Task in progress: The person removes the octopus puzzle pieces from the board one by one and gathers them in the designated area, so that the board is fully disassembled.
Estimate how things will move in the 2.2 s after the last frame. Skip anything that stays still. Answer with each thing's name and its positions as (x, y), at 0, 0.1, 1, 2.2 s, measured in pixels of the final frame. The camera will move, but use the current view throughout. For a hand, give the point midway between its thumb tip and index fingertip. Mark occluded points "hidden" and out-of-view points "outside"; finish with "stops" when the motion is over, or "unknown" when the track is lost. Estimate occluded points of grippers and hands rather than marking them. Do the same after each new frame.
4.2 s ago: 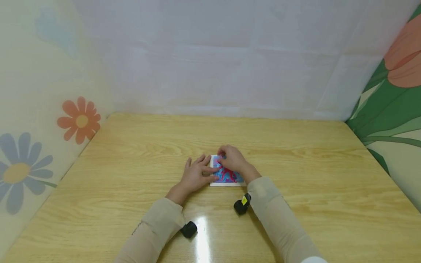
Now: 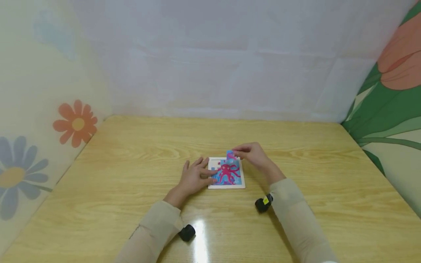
blue and pink corner puzzle piece: hidden (233, 154) (254, 152) (272, 149)

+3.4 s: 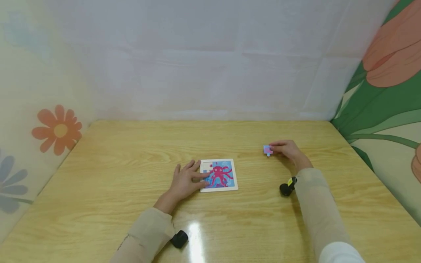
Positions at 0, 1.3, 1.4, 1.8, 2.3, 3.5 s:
blue and pink corner puzzle piece: (268, 150) (263, 151) (262, 151) (254, 151) stops
right hand: (256, 146) (252, 147) (250, 147) (243, 147) (238, 147) (240, 146)

